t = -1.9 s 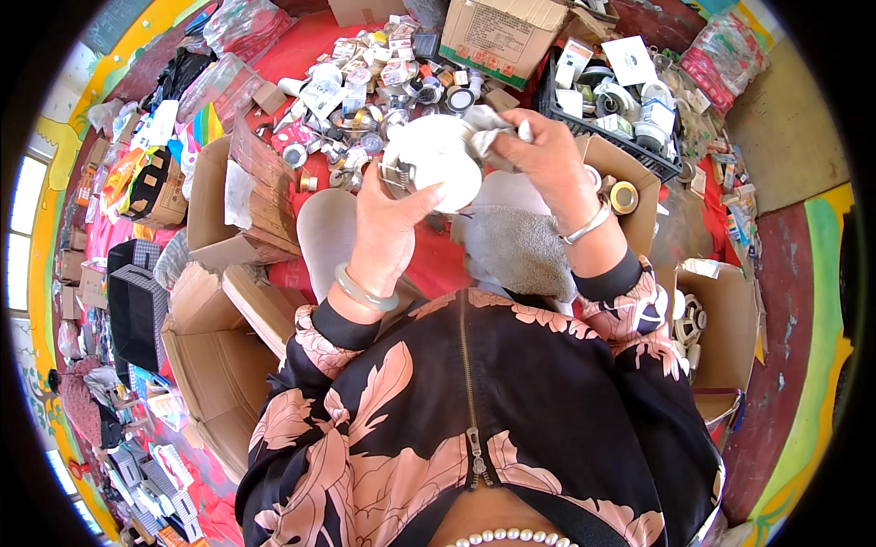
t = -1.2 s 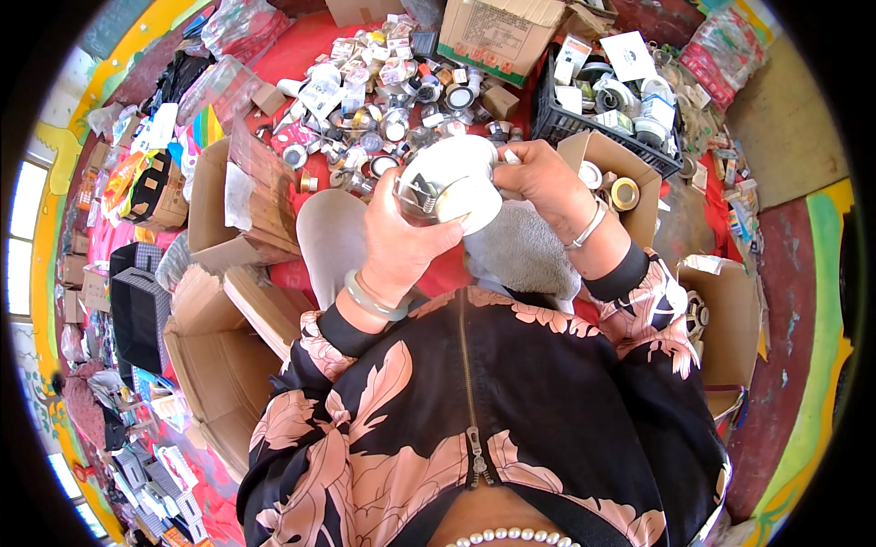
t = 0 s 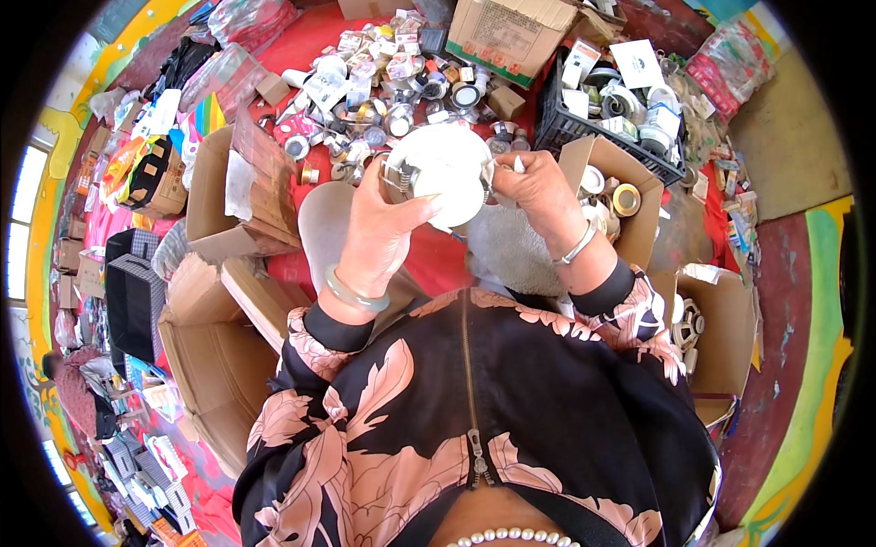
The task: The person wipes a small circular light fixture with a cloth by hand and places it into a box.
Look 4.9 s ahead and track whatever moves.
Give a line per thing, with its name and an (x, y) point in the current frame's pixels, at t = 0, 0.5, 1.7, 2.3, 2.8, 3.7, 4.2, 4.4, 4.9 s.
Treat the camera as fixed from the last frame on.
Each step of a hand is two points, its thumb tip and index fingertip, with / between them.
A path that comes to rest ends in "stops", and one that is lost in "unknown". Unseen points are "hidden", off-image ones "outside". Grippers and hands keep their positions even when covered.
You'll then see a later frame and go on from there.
round white recessed light fixture: (441, 174) (472, 230) (420, 178) (401, 161) (417, 152) (376, 137) (395, 126) (394, 121) (408, 120)
small white wipe: (509, 175) (481, 172) (438, 157) (468, 150) (437, 91) (389, 179) (439, 117) (427, 159) (435, 165)
left hand: (440, 200)/(421, 150) (475, 249)/(476, 184) (450, 208)/(409, 166) (419, 194)/(385, 154) (351, 144)/(393, 129) (326, 141)/(352, 119) (338, 120)/(367, 103) (344, 120)/(371, 98) (357, 126)/(387, 100)
right hand: (483, 170)/(478, 174) (468, 179)/(462, 172) (471, 214)/(445, 176) (504, 170)/(480, 155) (469, 130)/(443, 103) (433, 216)/(402, 197) (467, 140)/(446, 122) (447, 175)/(428, 160) (456, 176)/(437, 162)

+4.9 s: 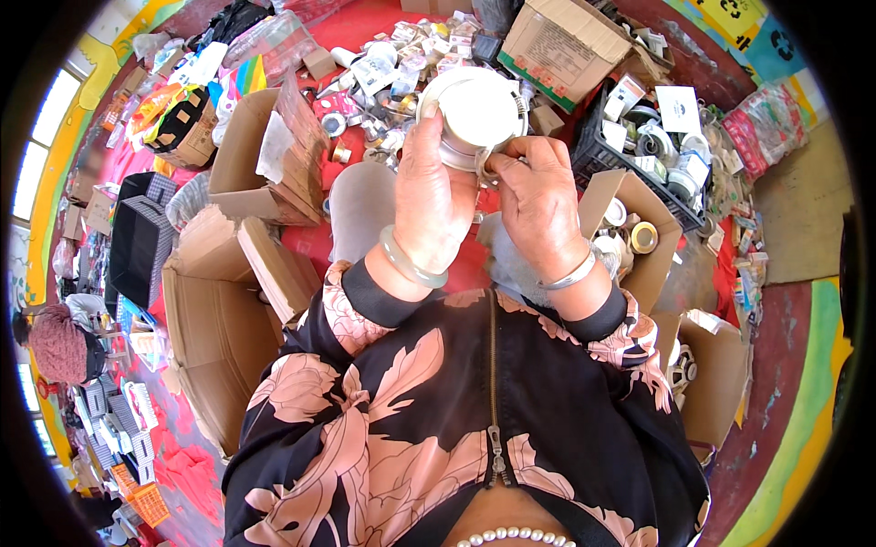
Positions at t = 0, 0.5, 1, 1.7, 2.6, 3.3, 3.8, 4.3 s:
round white recessed light fixture: (472, 116) (470, 104) (479, 115) (484, 125) (467, 117) (457, 108) (458, 115) (418, 92)
small white wipe: (487, 164) (477, 155) (487, 172) (511, 163) (487, 170) (448, 162) (452, 182) (587, 149)
left hand: (424, 110)/(455, 93) (430, 107)/(458, 89) (426, 110)/(457, 93) (437, 113)/(460, 99) (416, 108)/(439, 93) (413, 115)/(436, 97) (417, 116)/(433, 101) (366, 97)/(392, 68)
right hand: (504, 179)/(490, 162) (490, 173)/(474, 157) (505, 184)/(491, 166) (526, 184)/(514, 169) (519, 180)/(494, 160) (455, 193)/(453, 178) (470, 201)/(470, 179) (592, 144)/(579, 123)

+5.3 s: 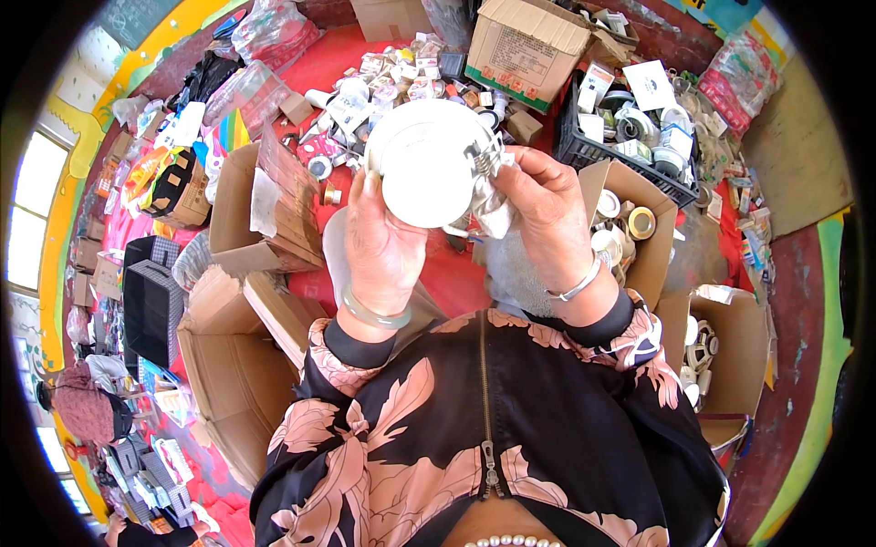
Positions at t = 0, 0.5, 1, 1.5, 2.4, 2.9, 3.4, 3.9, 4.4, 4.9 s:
round white recessed light fixture: (430, 161) (445, 195) (482, 254) (460, 201) (472, 233) (475, 239) (478, 245) (458, 249) (479, 256) (497, 264)
small white wipe: (494, 202) (505, 181) (499, 204) (514, 190) (514, 202) (524, 217) (519, 211) (564, 214) (498, 203) (520, 234)
left hand: (358, 180)/(388, 139) (400, 202)/(407, 167) (471, 245)/(478, 212) (466, 235)/(451, 172) (471, 266)/(470, 196) (467, 274)/(471, 202) (478, 275)/(476, 214) (450, 279)/(459, 219) (480, 284)/(478, 229) (497, 291)/(488, 239)
right hand: (497, 173)/(484, 158) (507, 172)/(504, 164) (505, 208)/(498, 199) (508, 184)/(502, 184) (520, 207)/(503, 206) (514, 205)/(504, 212) (515, 213)/(504, 220) (551, 201)/(545, 192) (497, 217)/(490, 208) (515, 232)/(509, 231)

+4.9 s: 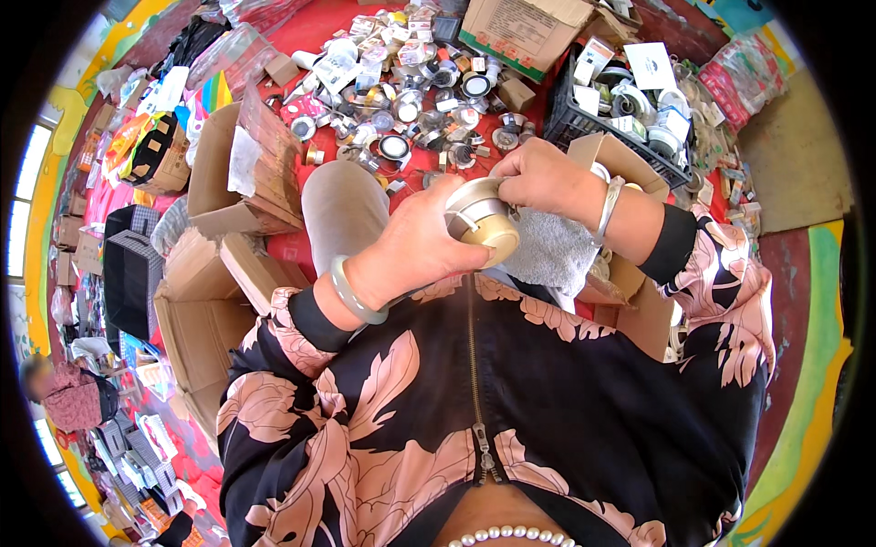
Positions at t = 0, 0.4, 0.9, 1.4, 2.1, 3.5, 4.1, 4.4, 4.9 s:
round white recessed light fixture: (483, 223) (486, 249) (469, 217) (440, 181) (470, 198) (468, 212) (477, 217) (475, 216) (460, 199)
small white wipe: (508, 194) (480, 203) (494, 168) (546, 156) (538, 155) (535, 181) (538, 169) (527, 167) (524, 170)
left hand: (483, 252)/(475, 197) (480, 276)/(482, 216) (473, 248)/(466, 189) (434, 205)/(431, 146) (470, 238)/(464, 165) (471, 253)/(464, 178) (470, 250)/(476, 182) (476, 251)/(473, 183) (459, 229)/(440, 168)
right hand: (503, 192)/(497, 191) (496, 200)/(493, 196) (495, 172)/(496, 161) (547, 152)/(528, 132) (512, 166)/(511, 151) (532, 195)/(530, 170) (522, 188)/(507, 167) (514, 181)/(499, 168) (515, 183)/(503, 178)

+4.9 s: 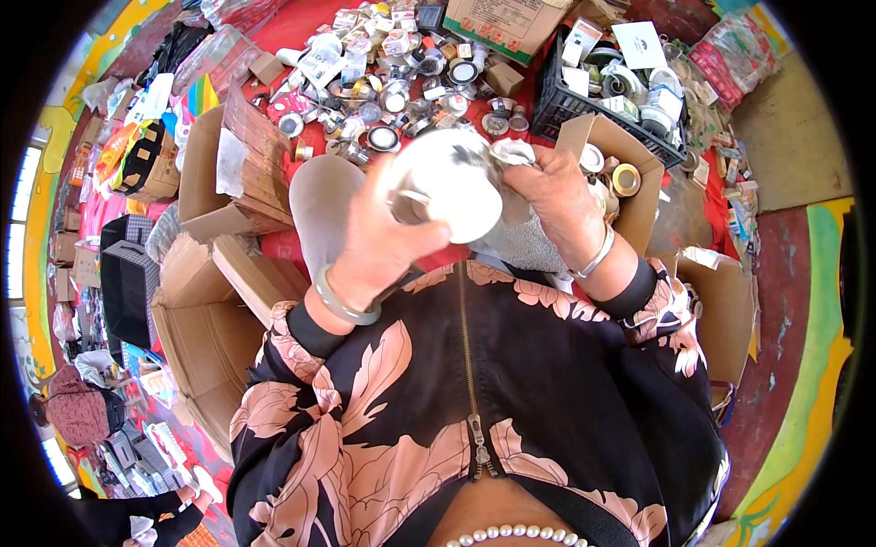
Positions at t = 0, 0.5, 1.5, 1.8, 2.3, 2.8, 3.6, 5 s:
round white recessed light fixture: (446, 186) (414, 143) (453, 103) (428, 125) (434, 143) (402, 134) (414, 136) (407, 130)
small white wipe: (513, 155) (526, 109) (493, 108) (403, 197) (480, 87) (442, 159) (405, 193) (387, 198)
left hand: (447, 217)/(425, 155) (392, 167)/(385, 113) (385, 134)/(403, 110) (351, 134)/(418, 115) (358, 142)/(422, 106) (340, 165)/(392, 102) (342, 165)/(401, 108) (326, 116)/(402, 104)
right hand: (505, 168)/(493, 163) (547, 93)/(515, 80) (492, 134)/(488, 103) (441, 209)/(410, 176) (489, 109)/(489, 82) (465, 164)/(450, 148) (439, 195)/(423, 181) (427, 191)/(405, 184)

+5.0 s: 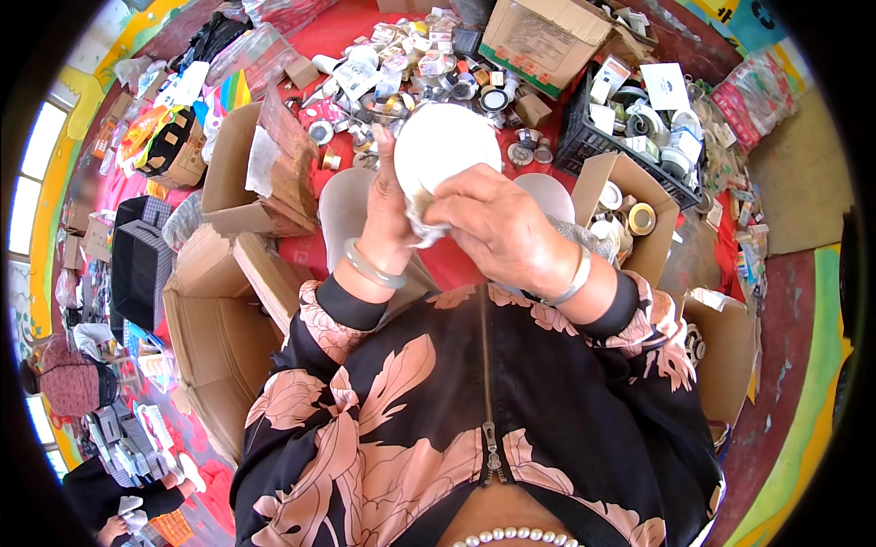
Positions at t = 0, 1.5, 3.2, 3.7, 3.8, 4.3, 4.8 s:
round white recessed light fixture: (446, 156) (428, 167) (440, 161) (435, 157) (430, 157) (407, 156) (415, 177)
gray towel: (575, 243) (537, 223) (464, 233) (462, 184) (463, 211) (578, 81) (429, 141)
left hand: (372, 133)/(442, 129) (358, 139)/(424, 129) (371, 139)/(442, 131) (367, 137)/(443, 128) (386, 149)/(453, 140) (364, 145)/(388, 117) (351, 133)/(414, 108)
right hand: (462, 217)/(443, 208) (559, 217)/(564, 192) (470, 192)/(469, 173) (443, 209)/(445, 192) (438, 171)/(445, 150) (609, 61)/(621, 47) (458, 159)/(426, 133)

